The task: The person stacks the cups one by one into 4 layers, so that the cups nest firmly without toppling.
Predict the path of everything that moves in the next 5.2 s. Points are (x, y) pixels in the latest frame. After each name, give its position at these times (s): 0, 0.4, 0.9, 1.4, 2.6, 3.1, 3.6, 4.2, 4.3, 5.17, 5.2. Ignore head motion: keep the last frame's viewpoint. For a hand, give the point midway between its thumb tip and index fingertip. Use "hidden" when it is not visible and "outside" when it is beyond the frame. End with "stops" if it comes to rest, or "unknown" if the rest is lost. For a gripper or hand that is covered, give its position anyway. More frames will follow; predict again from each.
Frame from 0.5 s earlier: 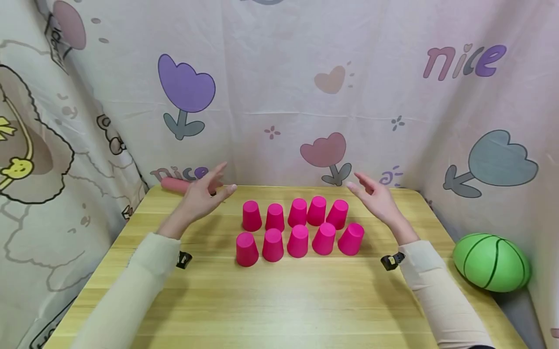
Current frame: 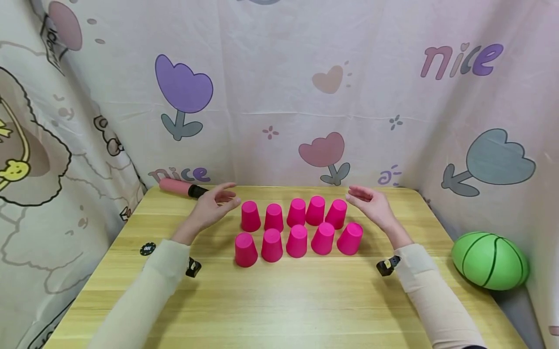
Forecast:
pink plastic cup: (250, 216) (250, 216) (251, 217) (250, 217) (257, 197) (266, 183) (272, 183) stops
left hand: (231, 193) (239, 204) (241, 209) (242, 208) (250, 187) (258, 177) (266, 176) (269, 180) (269, 180) (260, 172) (259, 172)
right hand: (345, 193) (339, 200) (336, 203) (336, 204) (335, 205) (335, 205) (335, 206) (335, 205) (335, 205) (341, 201) (341, 200)

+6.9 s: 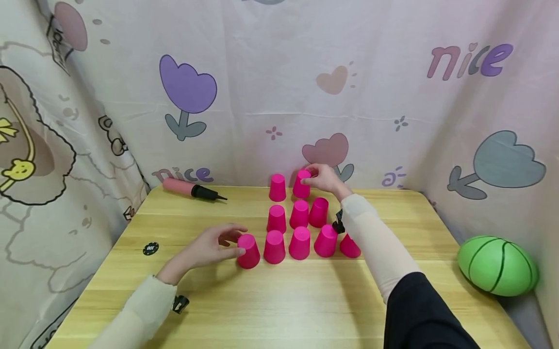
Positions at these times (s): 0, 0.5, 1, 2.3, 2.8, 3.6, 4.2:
pink plastic cup: (248, 251) (248, 251) (248, 252) (249, 217) (255, 199) (257, 190) (259, 189)
left hand: (239, 243) (241, 246) (241, 247) (242, 209) (248, 191) (250, 182) (252, 181)
right hand: (298, 177) (294, 180) (294, 183) (322, 187) (336, 212) (351, 231) (355, 235)

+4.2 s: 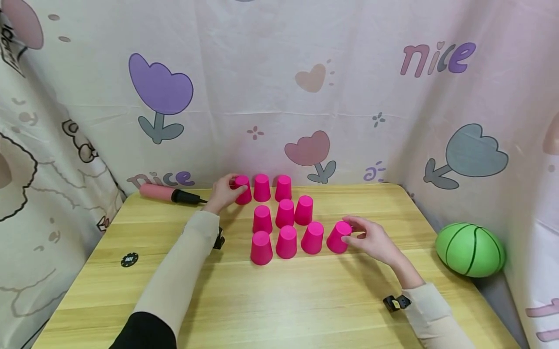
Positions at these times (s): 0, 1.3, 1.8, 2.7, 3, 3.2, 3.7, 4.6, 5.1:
pink plastic cup: (339, 237) (338, 220) (331, 200) (311, 190) (308, 189) stops
left hand: (235, 182) (227, 180) (231, 199) (251, 229) (254, 237) (255, 241) (257, 244) stops
right hand: (340, 231) (338, 215) (330, 193) (310, 182) (307, 183) stops

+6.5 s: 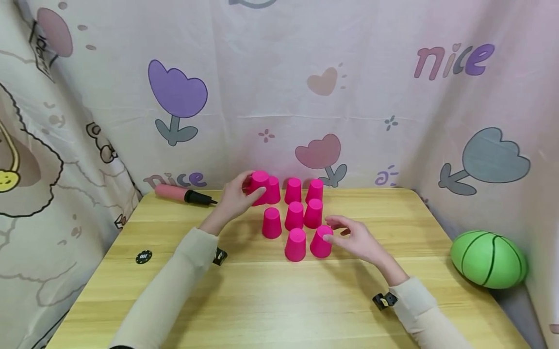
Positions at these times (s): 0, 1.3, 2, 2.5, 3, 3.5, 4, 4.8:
pink plastic cup: (259, 187) (262, 172) stops
pink plastic cup: (321, 241) (321, 243) (321, 243) (322, 243) (324, 231) (322, 213) (314, 200) (311, 187)
left hand: (256, 182) (254, 166) (254, 165) (251, 165) (244, 171) (242, 187) (254, 201) (267, 215)
right hand: (321, 230) (319, 238) (319, 238) (318, 238) (321, 225) (319, 207) (312, 193) (308, 179)

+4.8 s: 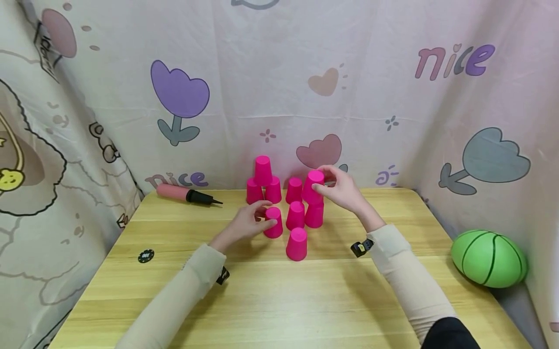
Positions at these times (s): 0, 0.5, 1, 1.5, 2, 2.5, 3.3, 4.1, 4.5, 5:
pink plastic cup: (313, 187) (312, 179) (310, 176) stops
pink plastic cup: (273, 223) (274, 223) (273, 224) (273, 224) (274, 224) (274, 215) (284, 185) (284, 172) stops
left hand: (268, 214) (269, 217) (269, 219) (269, 218) (271, 220) (268, 210) (279, 180) (278, 164) stops
right hand: (310, 179) (309, 171) (307, 168) (306, 167) (305, 165) (306, 164) (315, 186) (311, 206) stops

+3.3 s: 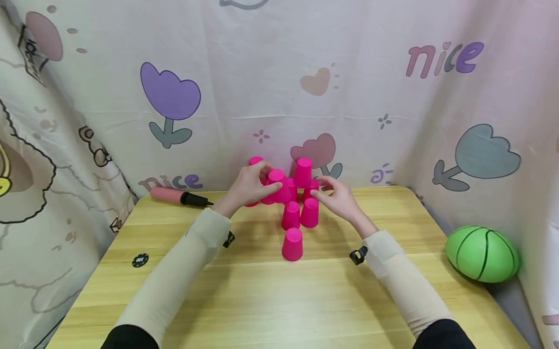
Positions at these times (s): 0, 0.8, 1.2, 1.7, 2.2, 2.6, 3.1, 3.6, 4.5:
pink plastic cup: (277, 185) (278, 172) stops
pink plastic cup: (309, 213) (309, 213) (309, 213) (309, 213) (310, 214) (310, 213) (310, 214) (314, 191) (304, 152)
left hand: (272, 181) (272, 165) (272, 163) (273, 164) (274, 163) (274, 162) (267, 160) (260, 185) (283, 240)
right hand: (309, 186) (306, 206) (305, 206) (305, 207) (306, 207) (306, 206) (305, 207) (311, 183) (299, 142)

